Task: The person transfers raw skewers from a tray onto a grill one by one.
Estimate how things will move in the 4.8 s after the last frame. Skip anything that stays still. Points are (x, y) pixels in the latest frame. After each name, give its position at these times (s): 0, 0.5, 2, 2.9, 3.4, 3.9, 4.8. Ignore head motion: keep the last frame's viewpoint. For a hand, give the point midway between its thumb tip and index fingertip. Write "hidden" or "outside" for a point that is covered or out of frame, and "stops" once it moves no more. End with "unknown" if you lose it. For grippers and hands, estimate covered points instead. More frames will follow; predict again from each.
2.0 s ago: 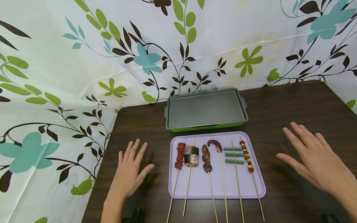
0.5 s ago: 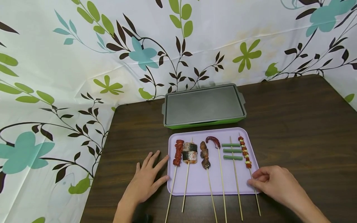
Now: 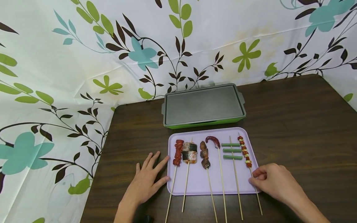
red and yellow chunk skewer: (247, 159) (250, 160) (238, 104) stops
right hand: (252, 183) (255, 183) (242, 118) (242, 118) (247, 119) (256, 135) (245, 173)

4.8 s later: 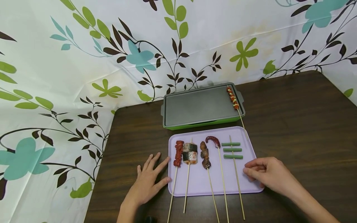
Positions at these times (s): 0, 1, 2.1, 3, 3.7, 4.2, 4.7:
green bean skewer: (234, 157) (234, 157) (234, 154) (230, 119) (223, 101) stops
right hand: (245, 172) (236, 181) (239, 180) (235, 142) (228, 119) stops

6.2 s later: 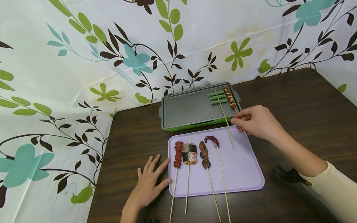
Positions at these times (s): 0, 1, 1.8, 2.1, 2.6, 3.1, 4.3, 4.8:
octopus tentacle skewer: (217, 146) (217, 146) (217, 146) (217, 146) (217, 146) (218, 145) (211, 124) (208, 106)
right hand: (233, 122) (227, 177) (223, 183) (224, 184) (227, 183) (229, 181) (224, 160) (216, 138)

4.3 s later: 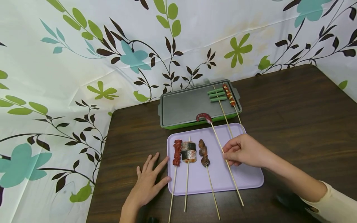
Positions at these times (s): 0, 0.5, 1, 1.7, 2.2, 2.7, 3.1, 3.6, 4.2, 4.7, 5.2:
octopus tentacle skewer: (210, 122) (207, 104) (205, 97) stops
right hand: (223, 158) (215, 137) (211, 123) (210, 118) (211, 117) (211, 118) (212, 118) (217, 121) (222, 149) (218, 171) (210, 182)

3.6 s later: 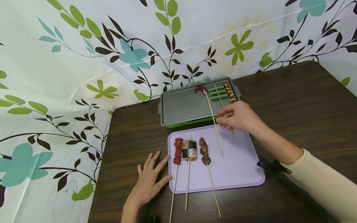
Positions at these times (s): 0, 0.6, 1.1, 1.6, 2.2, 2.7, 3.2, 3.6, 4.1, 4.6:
brown meat skewer: (205, 155) (205, 155) (205, 155) (205, 155) (205, 155) (207, 155) (208, 154) (210, 154) (203, 153) (200, 137)
right hand: (217, 120) (223, 147) (219, 170) (211, 181) (210, 183) (213, 182) (217, 181) (219, 181) (215, 181) (209, 163)

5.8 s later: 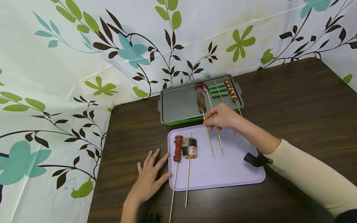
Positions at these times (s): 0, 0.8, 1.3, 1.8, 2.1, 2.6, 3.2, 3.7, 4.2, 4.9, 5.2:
right hand: (204, 123) (203, 120) (203, 120) (205, 121) (209, 125) (212, 141) (203, 173) (194, 180) (188, 182) stops

